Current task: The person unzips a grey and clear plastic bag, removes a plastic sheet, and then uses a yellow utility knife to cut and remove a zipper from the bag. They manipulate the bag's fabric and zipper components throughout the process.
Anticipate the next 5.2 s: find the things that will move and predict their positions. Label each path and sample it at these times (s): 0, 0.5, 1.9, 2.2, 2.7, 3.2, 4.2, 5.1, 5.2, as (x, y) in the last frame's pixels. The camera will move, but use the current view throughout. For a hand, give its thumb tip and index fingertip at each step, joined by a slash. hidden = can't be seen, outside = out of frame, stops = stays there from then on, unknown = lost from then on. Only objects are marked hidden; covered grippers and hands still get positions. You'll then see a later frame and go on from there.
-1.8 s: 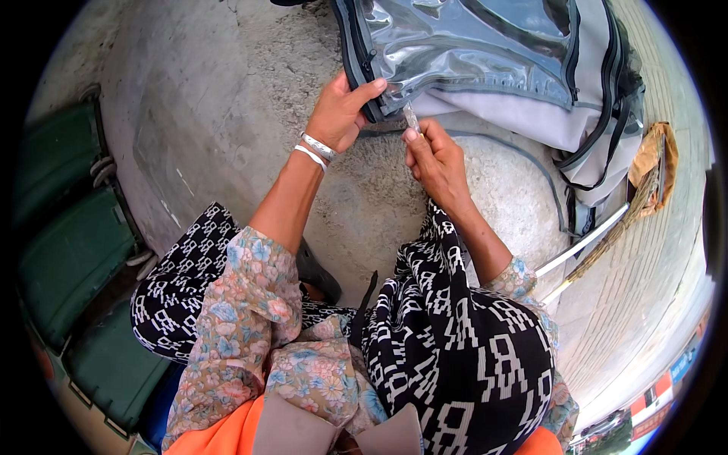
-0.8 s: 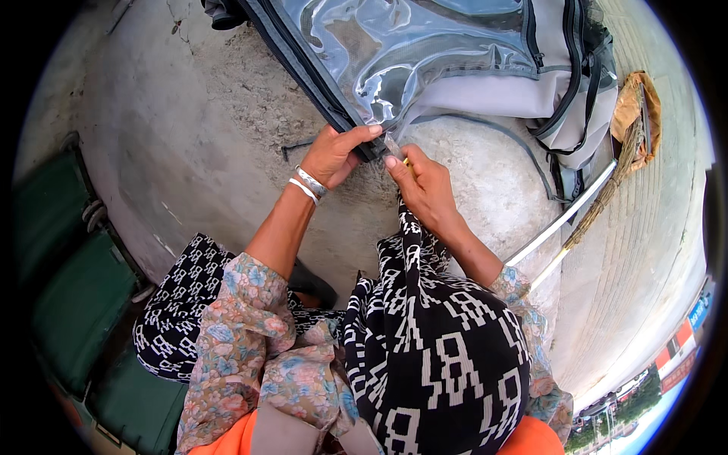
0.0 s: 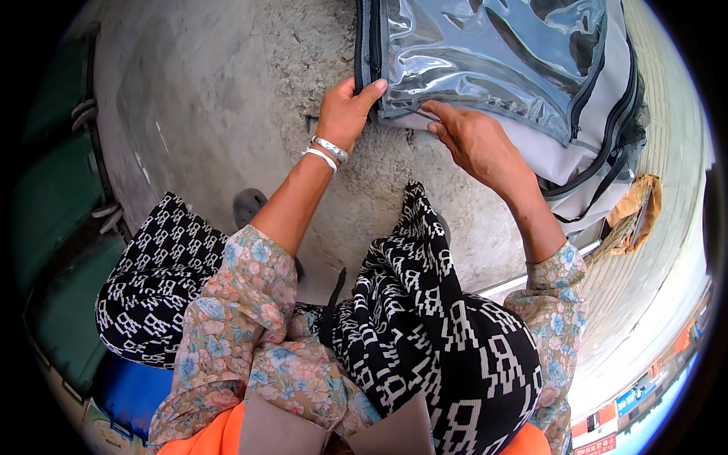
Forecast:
grey zippered fabric bag: (512, 80) (504, 66) (513, 61) (514, 62) (509, 61) (511, 62) (515, 61) (518, 81) (520, 78)
yellow utility knife: (435, 118) (413, 107) (424, 85) (419, 84) (418, 80) (421, 85) (409, 93) (398, 125) (395, 154)
clear plastic sheet: (489, 59) (489, 43) (494, 41) (499, 42) (497, 41) (498, 40) (496, 40) (491, 58) (492, 56)
left hand: (382, 83)/(384, 86) (382, 108)/(356, 63) (370, 72)/(362, 79) (396, 81)/(395, 86) (396, 81)/(396, 85) (396, 90)/(397, 90) (375, 78)/(376, 76) (377, 87)/(375, 86) (371, 67)/(372, 69)
right hand: (434, 128)/(439, 113) (425, 111)/(428, 103) (430, 92)/(437, 88) (429, 89)/(433, 85) (428, 87)/(429, 83) (434, 90)/(434, 85) (413, 100)/(413, 106) (399, 134)/(404, 139) (395, 161)/(400, 165)

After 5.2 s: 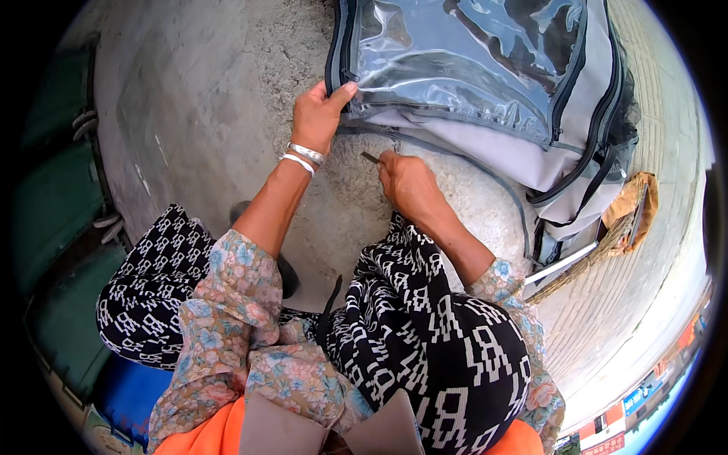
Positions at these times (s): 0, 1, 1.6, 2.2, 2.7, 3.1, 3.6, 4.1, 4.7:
grey zippered fabric bag: (495, 80) (503, 77) (508, 69) (510, 78) (507, 77) (508, 82) (511, 80) (510, 83) (520, 86)
yellow utility knife: (378, 162) (345, 163) stops
clear plastic sheet: (466, 59) (473, 48) (478, 42) (476, 49) (473, 51) (475, 56) (478, 54) stops
left hand: (351, 78)/(353, 80) (364, 89)/(366, 76) (364, 90)/(367, 66) (380, 96)/(376, 77) (380, 99)/(372, 87) (367, 100)/(351, 87) (369, 94)/(361, 77) (363, 120)/(361, 87) (370, 111)/(369, 79)
right hand: (379, 168)/(384, 171) (385, 87)/(390, 84) (398, 84)/(405, 76) (394, 99)/(395, 89) (385, 101)/(402, 96) (389, 94)/(403, 83) (384, 102)/(402, 94) (402, 100)/(411, 90) (397, 99)/(405, 81)

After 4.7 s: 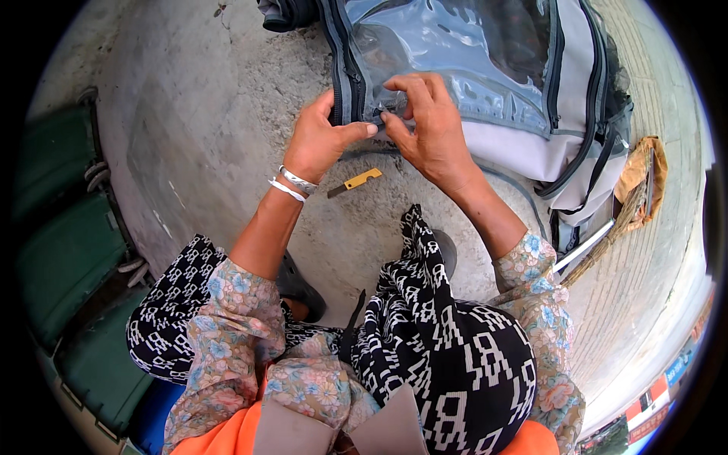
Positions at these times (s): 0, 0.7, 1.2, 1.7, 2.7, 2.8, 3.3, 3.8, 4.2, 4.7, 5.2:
grey zippered fabric bag: (495, 77) (485, 78) (484, 81) (480, 92) (491, 90) (493, 93) (492, 91) (501, 96) stops
clear plastic sheet: (455, 57) (445, 60) (451, 64) (444, 79) (454, 69) (457, 71) (454, 70) (448, 76) (458, 74) (452, 75) (460, 74)
left hand: (369, 129)/(364, 101) (377, 141)/(377, 122) (384, 148)/(373, 132) (391, 206)/(372, 186) (380, 151)/(374, 152) (382, 163)/(376, 163) (401, 163)/(378, 161) (395, 208)/(384, 188) (403, 198)/(384, 187) (392, 226)/(366, 208) (389, 196)/(365, 172)
right hand: (390, 114)/(394, 96) (389, 117)/(395, 109) (387, 140)/(395, 128) (420, 199)/(426, 188) (411, 147)/(425, 145) (419, 153)/(437, 156) (404, 168)/(419, 162) (451, 211)/(466, 198) (418, 184)/(440, 168) (453, 221)/(465, 206) (452, 190)/(470, 186)

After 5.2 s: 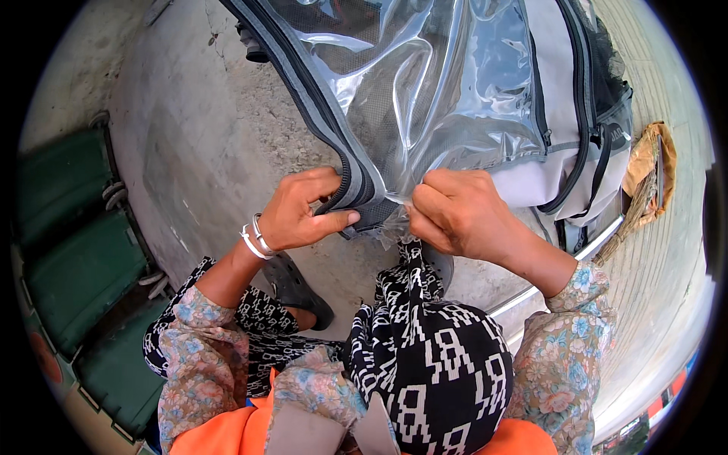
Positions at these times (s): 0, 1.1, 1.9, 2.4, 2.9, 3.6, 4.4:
grey zippered fabric bag: (472, 102) (474, 88) (501, 91) (496, 78) (499, 69) (512, 84) (510, 85)
clear plastic sheet: (421, 89) (418, 66) (426, 75) (406, 35) (408, 57) (399, 44) outside
left hand: (358, 223)/(336, 200) (346, 216)/(329, 213) (350, 172)/(318, 133) (389, 166)/(348, 159) (267, 169)/(241, 170) (376, 104)/(353, 97) (279, 210)/(261, 209)
right hand: (418, 214)/(435, 210) (388, 186)/(405, 173) (451, 169)/(476, 167) (401, 142)/(408, 128) (512, 142)/(529, 144) (402, 208)/(414, 167) (537, 10)/(523, 5)

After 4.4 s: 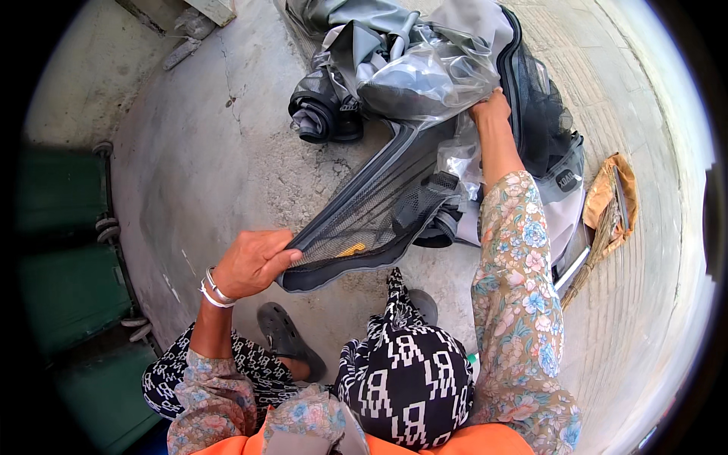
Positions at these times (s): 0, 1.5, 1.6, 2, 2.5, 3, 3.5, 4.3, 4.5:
grey zippered fabric bag: (472, 159) (455, 129) (452, 132) (462, 155) (470, 167) (445, 188) (465, 187) (512, 202) (516, 203)
clear plastic sheet: (427, 80) (449, 124) (448, 127) (460, 102) (436, 128) (421, 165) (425, 147) (449, 136) (455, 139)
left hand: (303, 253)/(286, 253) (382, 198)/(385, 186) (379, 197)/(377, 184) (371, 104)/(386, 121) (312, 86)/(295, 97) (359, 227)/(368, 222) (387, 219)/(387, 214) (452, 246)/(440, 218) (444, 254)/(425, 228)
right hand: (500, 86)/(489, 82) (488, 50)/(478, 59) (488, 50)/(474, 58) (452, 77)/(439, 91) (408, 88)/(400, 107) (396, 252)/(403, 264) (369, 259)/(388, 245) (455, 258)/(457, 242) (431, 265)/(454, 258)

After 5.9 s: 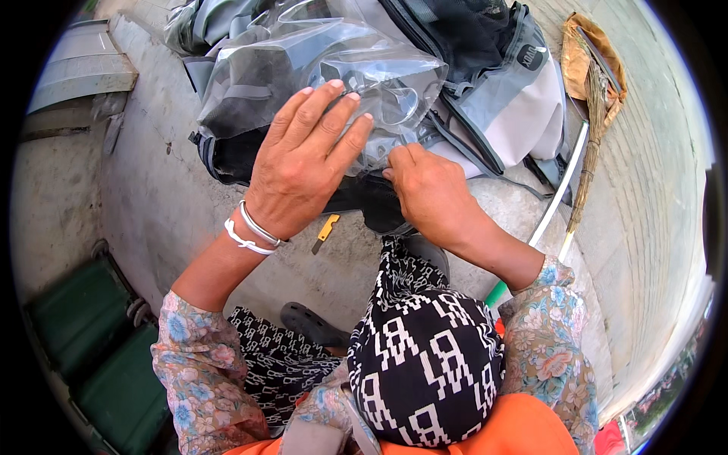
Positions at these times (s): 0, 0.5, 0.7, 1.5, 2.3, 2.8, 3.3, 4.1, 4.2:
grey zippered fabric bag: (455, 97) (464, 86) (458, 88) (448, 100) (448, 100) (442, 96) (450, 103) (452, 100) (440, 112)
clear plastic sheet: (336, 80) (339, 90) (317, 93) (332, 82) (301, 103) (296, 81) (296, 91) (281, 105) (278, 128)
left hand: (348, 148)/(355, 125) (371, 233)/(325, 213) (288, 201)/(234, 192) (336, 144)/(333, 109) (297, 163)/(321, 140) (304, 140)/(314, 129) (382, 155)/(384, 130) (337, 259)/(315, 255) (293, 254)/(269, 248)
right hand: (397, 172)/(403, 171) (406, 230)/(433, 208) (501, 208)/(522, 201) (413, 173)/(429, 168) (480, 224)/(500, 215) (473, 156)/(484, 116) (415, 146)/(426, 141) (453, 267)/(488, 245) (482, 245)/(513, 235)

